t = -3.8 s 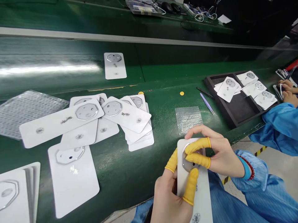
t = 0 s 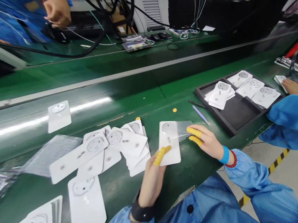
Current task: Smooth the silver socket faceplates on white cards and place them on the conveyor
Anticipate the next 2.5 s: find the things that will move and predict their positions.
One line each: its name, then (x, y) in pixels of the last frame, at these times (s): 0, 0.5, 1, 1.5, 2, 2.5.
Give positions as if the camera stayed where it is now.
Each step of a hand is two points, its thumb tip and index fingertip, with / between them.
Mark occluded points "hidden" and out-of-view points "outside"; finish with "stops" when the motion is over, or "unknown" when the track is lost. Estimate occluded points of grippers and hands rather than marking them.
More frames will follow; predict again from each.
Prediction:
white card with silver faceplate: (169, 142) (180, 153) (178, 151) (178, 152) (174, 187) (163, 197)
small clear plastic film sheet: (179, 131) (170, 138) (169, 137) (169, 137) (179, 130) (181, 136)
left hand: (167, 151)/(170, 147) (182, 157)/(183, 153) (177, 162)/(180, 154) (179, 158)/(180, 155) (176, 198)/(164, 170) (187, 207)/(173, 166)
right hand: (191, 139)/(186, 131) (184, 153)/(180, 153) (185, 152)/(179, 154) (186, 153)/(179, 154) (193, 136)/(191, 136) (193, 149)/(193, 150)

